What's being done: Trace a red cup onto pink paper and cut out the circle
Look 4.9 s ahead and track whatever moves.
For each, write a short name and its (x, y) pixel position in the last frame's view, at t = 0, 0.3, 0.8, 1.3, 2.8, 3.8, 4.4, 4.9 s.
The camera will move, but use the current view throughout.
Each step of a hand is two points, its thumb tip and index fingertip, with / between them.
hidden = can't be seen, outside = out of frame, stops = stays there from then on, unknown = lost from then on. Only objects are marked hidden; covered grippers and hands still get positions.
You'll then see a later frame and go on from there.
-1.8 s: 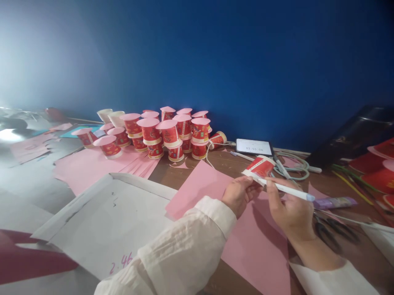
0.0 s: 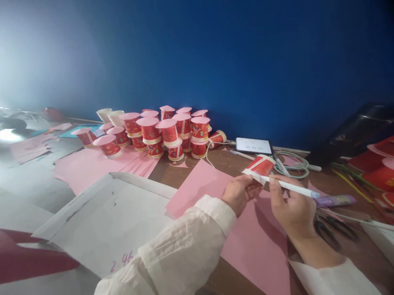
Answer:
white marker pen: (289, 187) (288, 187) (291, 187) (292, 186) (289, 187) (297, 187) (292, 187) (288, 186)

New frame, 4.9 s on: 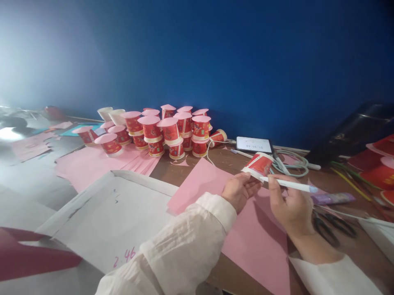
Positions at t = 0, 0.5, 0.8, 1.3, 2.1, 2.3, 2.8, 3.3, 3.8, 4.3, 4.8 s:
white marker pen: (288, 184) (291, 184) (292, 184) (292, 183) (292, 183) (293, 183) (293, 184) (297, 185) (288, 185) stops

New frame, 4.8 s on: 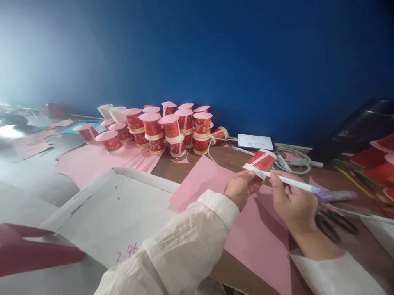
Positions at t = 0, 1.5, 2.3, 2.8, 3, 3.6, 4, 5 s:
white marker pen: (290, 181) (291, 182) (296, 180) (296, 180) (295, 180) (300, 180) (297, 180) (301, 181)
left hand: (255, 172)/(260, 171) (266, 174)/(267, 178) (268, 172)/(269, 176) (268, 172)/(267, 178) (267, 172)/(267, 178) (265, 172)/(267, 174) unknown
right hand: (273, 177)/(271, 172) (274, 177)/(273, 173) (277, 175)/(274, 171) (277, 176)/(275, 173) stops

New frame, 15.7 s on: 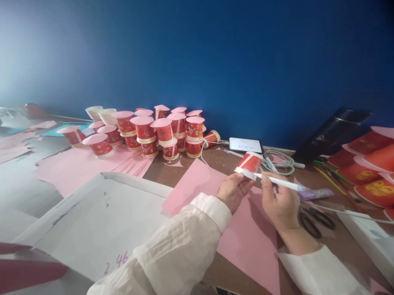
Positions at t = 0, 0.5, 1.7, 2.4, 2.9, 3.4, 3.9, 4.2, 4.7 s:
red paper cup: (249, 165) (250, 165) (260, 157) (258, 162) (254, 163) stops
white marker pen: (279, 182) (276, 181) (285, 166) (274, 169) (283, 169) (279, 171) stops
left hand: (244, 173)/(249, 172) (246, 174)/(250, 172) (256, 166)/(260, 165) (247, 154)/(261, 153) (241, 154)/(255, 155) (248, 158)/(254, 157) (243, 159)/(251, 158) (246, 161)/(251, 159) (247, 162)/(252, 159)
right hand: (264, 178)/(262, 174) (262, 177)/(260, 173) (274, 148)/(263, 157) (269, 154)/(262, 157) (275, 162)/(280, 149) (267, 163)/(266, 159) stops

